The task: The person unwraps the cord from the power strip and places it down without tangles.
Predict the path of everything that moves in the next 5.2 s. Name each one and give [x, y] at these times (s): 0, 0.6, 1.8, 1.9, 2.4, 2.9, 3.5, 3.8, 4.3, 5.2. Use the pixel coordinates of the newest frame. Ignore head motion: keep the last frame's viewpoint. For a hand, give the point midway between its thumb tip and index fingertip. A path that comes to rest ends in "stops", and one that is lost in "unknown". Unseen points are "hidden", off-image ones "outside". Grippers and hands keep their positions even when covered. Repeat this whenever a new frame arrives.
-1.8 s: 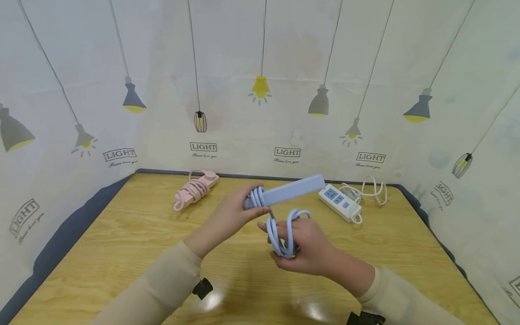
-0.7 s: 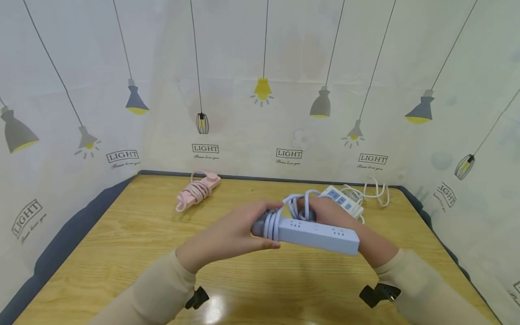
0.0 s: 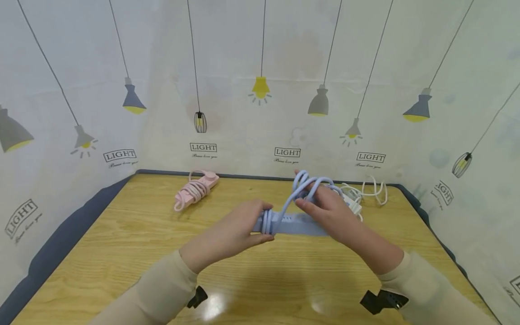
light blue power strip with cord: [296, 225] [287, 199] [304, 220] [305, 225] [298, 248] [293, 232] [282, 215] [283, 199] [292, 203] [305, 225]
left hand: [273, 220] [265, 201] [273, 209] [273, 212] [274, 237] [276, 227] [269, 212] [259, 200] [265, 202] [271, 203]
right hand: [293, 187] [274, 222] unknown

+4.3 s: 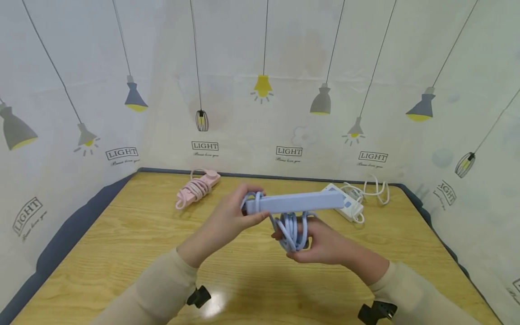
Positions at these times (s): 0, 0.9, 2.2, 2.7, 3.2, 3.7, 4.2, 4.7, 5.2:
light blue power strip with cord: [294, 202] [307, 224] [286, 241] [275, 232] [267, 238] [269, 246] [254, 231] [248, 214] [257, 215]
left hand: [267, 201] [273, 201] [263, 208] [258, 194] [267, 193] [268, 194] [253, 184] [241, 180] [247, 181]
right hand: [280, 237] [290, 218] [306, 201] [300, 215] [292, 202] [303, 187] [316, 191] [318, 198] [302, 209]

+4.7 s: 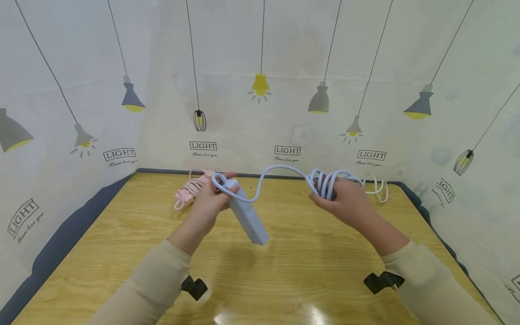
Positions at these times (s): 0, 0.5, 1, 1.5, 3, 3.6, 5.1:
light blue power strip with cord: [246, 214] [255, 216] [264, 215] [271, 211] [282, 192] [277, 188] [264, 190]
left hand: [239, 181] [245, 181] [251, 181] [254, 178] [264, 166] [259, 165] [248, 190]
right hand: [317, 198] [301, 209] [289, 209] [292, 203] [294, 183] [282, 179] [271, 186]

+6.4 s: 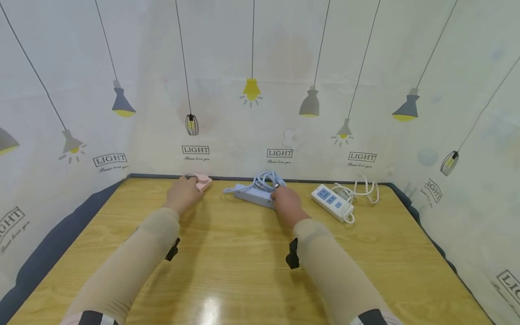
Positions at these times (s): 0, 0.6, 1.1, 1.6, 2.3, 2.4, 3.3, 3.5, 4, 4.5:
pink power strip with cord: [190, 190] [190, 192] [190, 192] [191, 191] [193, 201] [193, 203] [209, 207] [216, 210] [235, 215] [246, 224]
left hand: [203, 185] [201, 187] [198, 184] [204, 182] [204, 197] [204, 200] [221, 208] [227, 211] [244, 216] [254, 226]
right hand: [272, 199] [273, 202] [273, 222] [277, 237] [281, 231] [279, 228] [263, 219] [259, 218] [252, 216] [262, 231]

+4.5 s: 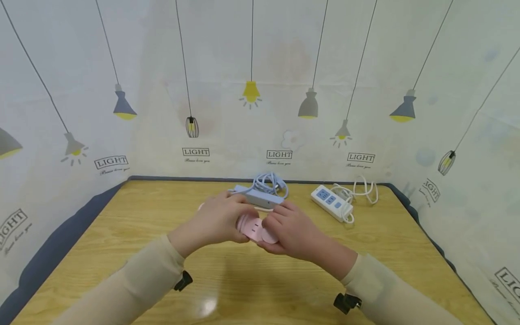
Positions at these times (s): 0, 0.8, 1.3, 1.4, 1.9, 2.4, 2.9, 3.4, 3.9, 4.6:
pink power strip with cord: [246, 224] [260, 240] [259, 245] [259, 244] [268, 238] [269, 222] [264, 230] [262, 238] [262, 239] [263, 234]
left hand: [254, 226] [258, 235] [265, 242] [262, 240] [248, 224] [237, 200] [244, 211] [246, 228] stops
right hand: [262, 231] [279, 247] [278, 251] [278, 250] [290, 245] [290, 231] [284, 237] [283, 241] [286, 247] [287, 228]

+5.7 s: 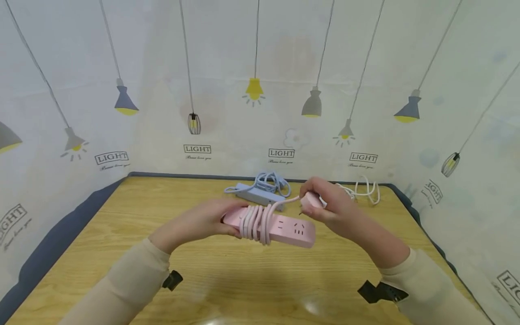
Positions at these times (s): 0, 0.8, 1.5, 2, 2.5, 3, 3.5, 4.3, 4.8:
pink power strip with cord: [269, 226] [267, 216] [268, 213] [268, 214] [265, 227] [259, 208] [249, 190] [268, 221] [267, 234]
left hand: [250, 219] [249, 213] [256, 211] [258, 211] [253, 221] [246, 206] [234, 190] [251, 212] [251, 223]
right hand: [299, 202] [291, 210] [288, 211] [286, 211] [296, 215] [284, 237] [270, 265] [278, 199] [299, 173]

